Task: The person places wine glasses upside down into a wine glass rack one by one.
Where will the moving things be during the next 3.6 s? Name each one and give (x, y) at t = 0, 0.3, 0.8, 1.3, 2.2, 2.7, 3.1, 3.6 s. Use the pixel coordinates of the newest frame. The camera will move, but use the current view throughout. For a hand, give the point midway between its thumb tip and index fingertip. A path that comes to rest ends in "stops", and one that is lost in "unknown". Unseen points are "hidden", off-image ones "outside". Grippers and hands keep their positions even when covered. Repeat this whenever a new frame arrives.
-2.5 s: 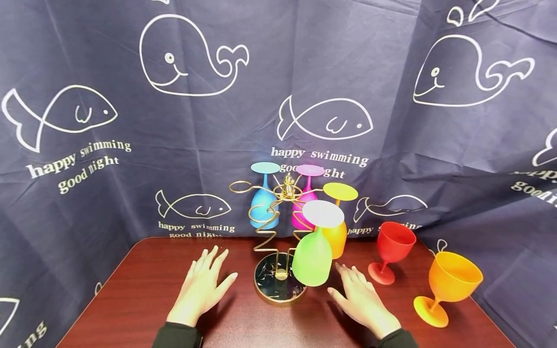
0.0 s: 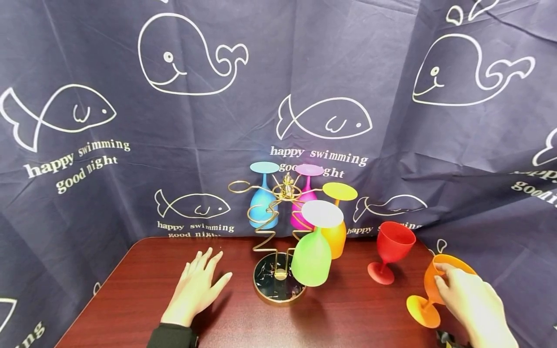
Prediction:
orange plastic wine glass: (440, 286) (429, 288) (406, 286) (373, 287) (332, 304) (309, 312) (297, 308) (296, 307)
right hand: (438, 275) (433, 274) (419, 278) (398, 289) (361, 299) (334, 304) (316, 304) (310, 308)

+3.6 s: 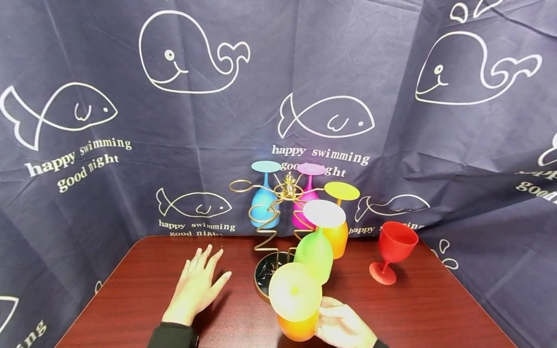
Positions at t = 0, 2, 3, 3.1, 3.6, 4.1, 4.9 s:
orange plastic wine glass: (297, 307) (294, 309) (288, 306) (287, 304) (282, 302) (277, 298) (256, 282)
left hand: (222, 264) (293, 295) (286, 293) (285, 292) (281, 288) (276, 283) (251, 267)
right hand: (311, 308) (304, 310) (312, 312) (316, 308) (329, 284) (333, 275) (335, 278)

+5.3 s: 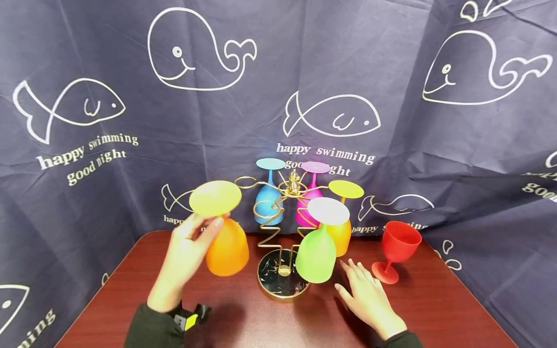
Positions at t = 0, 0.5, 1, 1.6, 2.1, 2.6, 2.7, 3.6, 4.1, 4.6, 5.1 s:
orange plastic wine glass: (225, 236) (220, 211) (235, 208) (244, 212) (244, 214) stops
left hand: (219, 221) (217, 189) (236, 188) (250, 193) (244, 198) (241, 200) (241, 200) (228, 214) (222, 247) (225, 266) (224, 270)

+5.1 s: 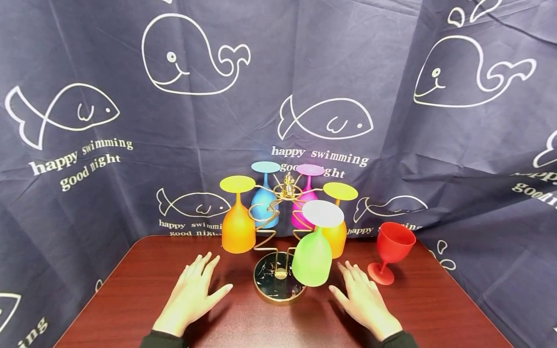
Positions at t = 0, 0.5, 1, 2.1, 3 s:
red plastic wine glass: (392, 250) (392, 250) (392, 250) (388, 251) (376, 262)
right hand: (333, 279) (334, 278) (355, 258) (390, 246) (392, 256)

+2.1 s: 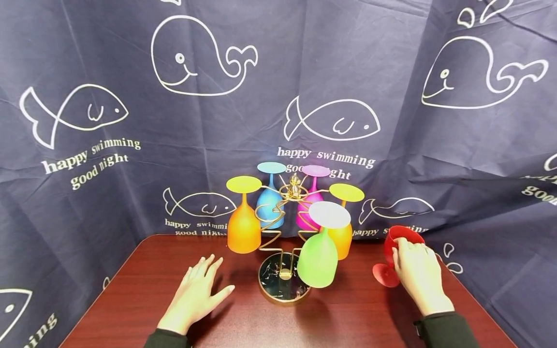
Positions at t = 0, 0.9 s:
red plastic wine glass: (394, 253) (382, 265)

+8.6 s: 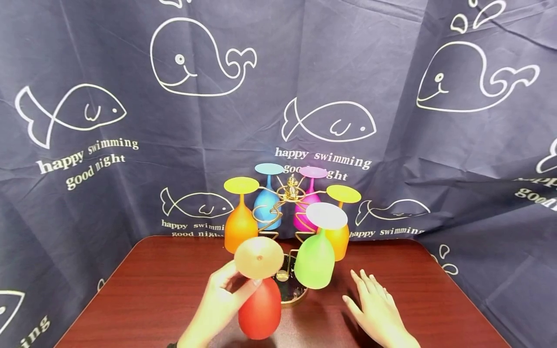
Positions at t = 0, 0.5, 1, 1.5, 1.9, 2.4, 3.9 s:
red plastic wine glass: (259, 295) (239, 262) (247, 247) (257, 245) (260, 246) (263, 245) (258, 252)
left hand: (255, 276) (233, 237) (247, 222) (258, 223) (260, 225) (265, 227) (249, 240)

